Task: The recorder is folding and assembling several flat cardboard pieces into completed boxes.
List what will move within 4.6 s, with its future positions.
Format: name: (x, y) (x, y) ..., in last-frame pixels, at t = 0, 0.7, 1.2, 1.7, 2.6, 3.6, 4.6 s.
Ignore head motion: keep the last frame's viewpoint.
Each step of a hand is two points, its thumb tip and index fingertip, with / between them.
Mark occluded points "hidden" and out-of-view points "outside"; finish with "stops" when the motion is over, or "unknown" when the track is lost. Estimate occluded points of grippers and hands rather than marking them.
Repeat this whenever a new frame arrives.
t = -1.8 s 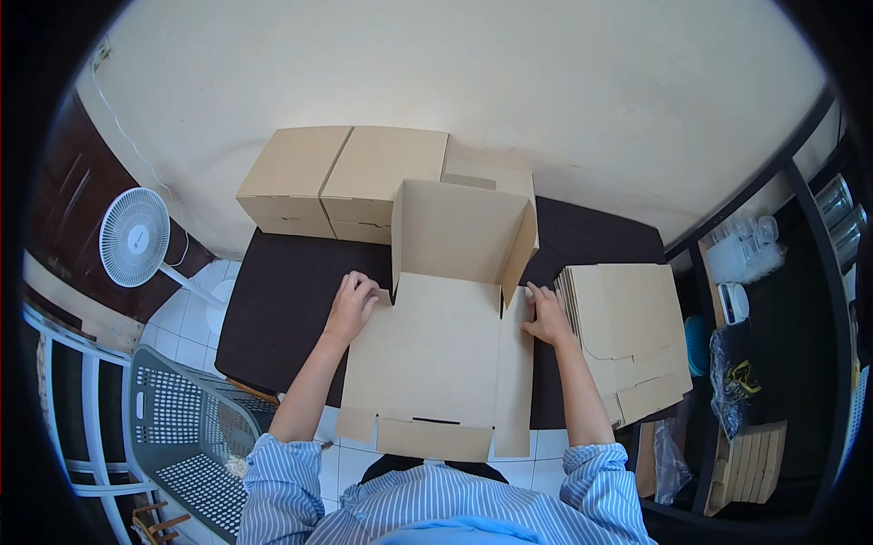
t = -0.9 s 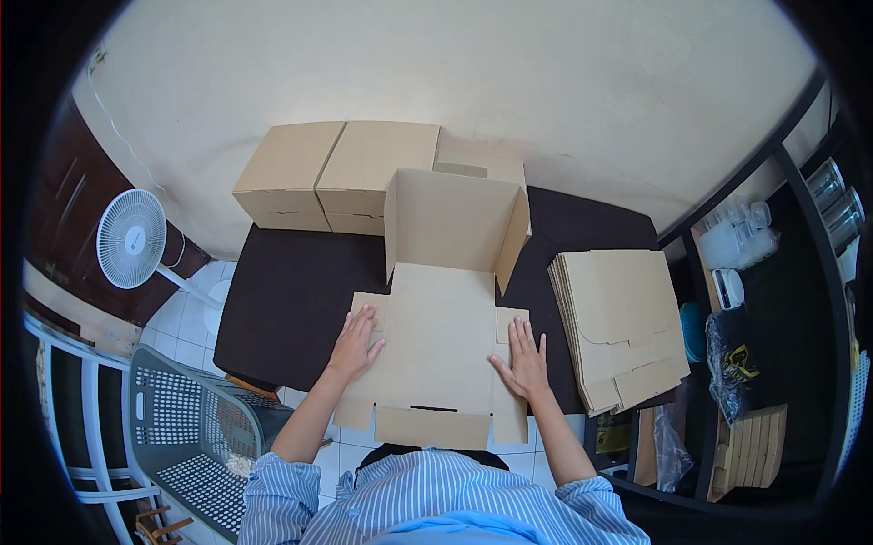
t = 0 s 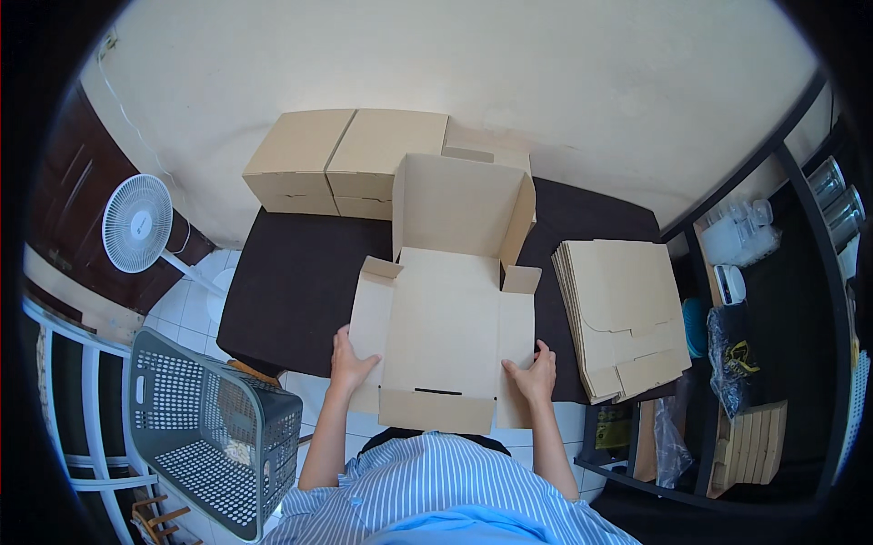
left hand: (376, 359)/(344, 324) (398, 356)/(374, 312) (399, 294)/(402, 256) (436, 320)/(426, 285) (381, 316)/(376, 279) (356, 370)/(342, 359) (365, 419)/(354, 396)
right hand: (507, 366)/(541, 343) (500, 353)/(518, 330) (497, 289)/(506, 266) (449, 326)/(475, 292) (511, 330)/(523, 295) (522, 382)/(539, 364) (522, 418)/(524, 399)

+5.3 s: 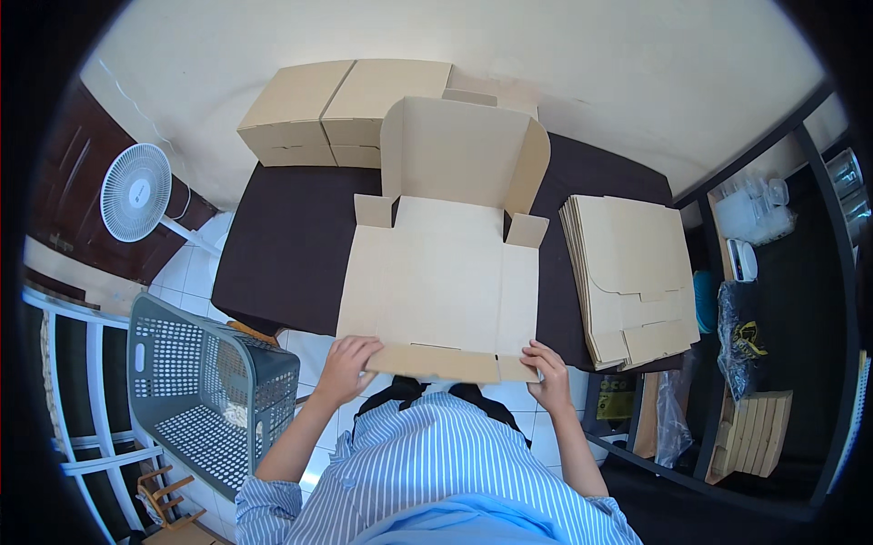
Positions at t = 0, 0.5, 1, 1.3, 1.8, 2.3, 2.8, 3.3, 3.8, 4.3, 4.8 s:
left hand: (378, 371)/(379, 347) (386, 343)/(381, 331) (395, 377)/(397, 343) (396, 389)/(403, 355) (372, 393)/(385, 399) (339, 349)/(331, 328) (387, 356)/(391, 342) (382, 348)/(384, 330) (369, 362)/(383, 335) (379, 375)/(390, 334) (374, 349)/(386, 335)
right hand: (529, 376)/(525, 361) (528, 368)/(524, 357) (529, 362)/(527, 357) (529, 356)/(529, 346) (530, 355)/(532, 341) (525, 358)/(526, 348) (492, 360)/(488, 351) (490, 364)/(477, 346) (494, 395)/(479, 373) (491, 382)/(497, 376) (485, 371)/(499, 363)

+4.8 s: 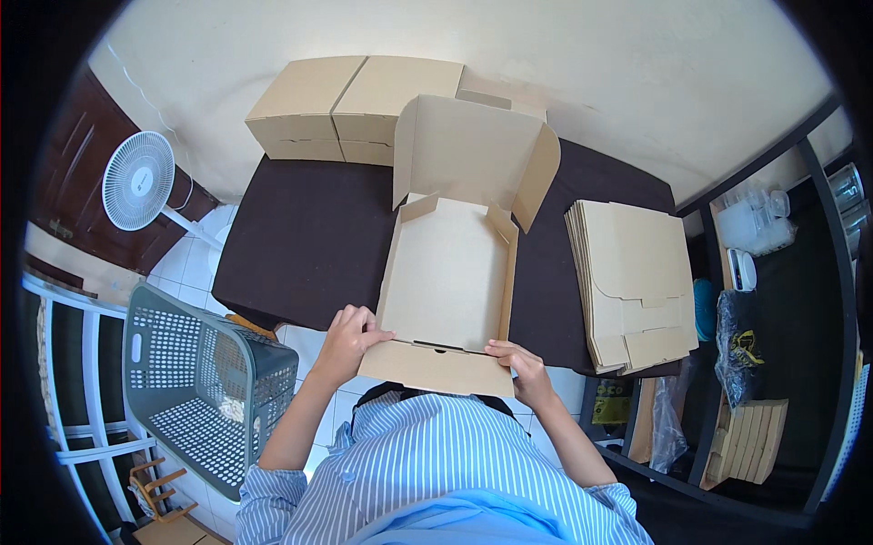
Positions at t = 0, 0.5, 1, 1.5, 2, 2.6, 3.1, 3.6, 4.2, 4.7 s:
brown cardboard box with hinged lid: (453, 249) (454, 243) (455, 241) (455, 241) (454, 240) (455, 235) stops
left hand: (378, 347)/(391, 333) (390, 342)/(366, 289) (391, 337)/(373, 293) (400, 340)/(408, 335) (420, 344)/(427, 343) (399, 226)/(390, 211) (404, 214)/(406, 217) (404, 210)/(401, 215) (410, 214)/(408, 209) (419, 214)/(415, 205)
right hand: (488, 371)/(503, 364) (492, 354)/(515, 323) (488, 357)/(494, 324) (480, 349)/(475, 343) (472, 352)/(461, 348) (509, 250)/(523, 232) (514, 229)/(507, 234) (512, 228)/(509, 233) (511, 229)/(511, 220) (510, 229)/(507, 228)

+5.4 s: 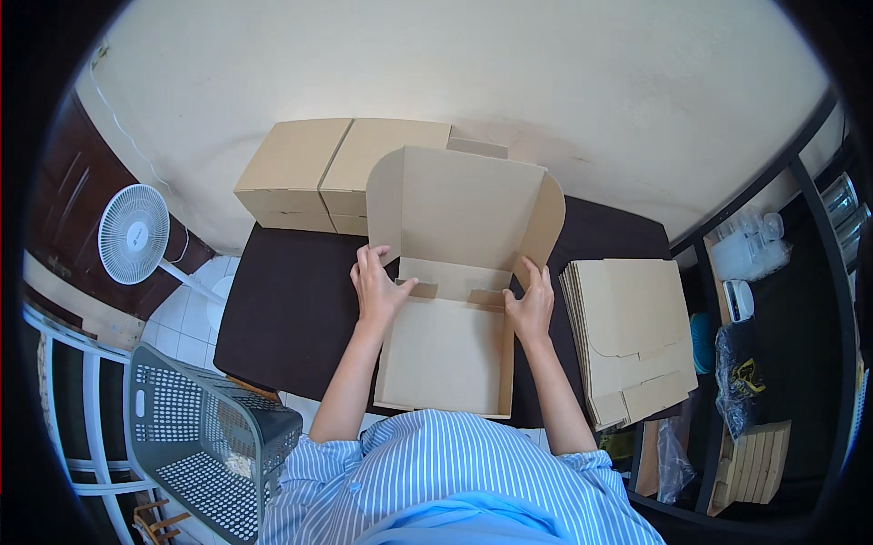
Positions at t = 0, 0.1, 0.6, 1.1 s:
brown cardboard box with hinged lid: (452, 294) (451, 295) (453, 310) (449, 342)
left hand: (411, 282)/(384, 251) (408, 284)/(384, 255) (389, 307)/(376, 293) (405, 343)/(394, 290)
right hand: (507, 293)/(524, 262) (511, 294)/(526, 265) (518, 326)/(539, 291) (498, 396)/(496, 372)

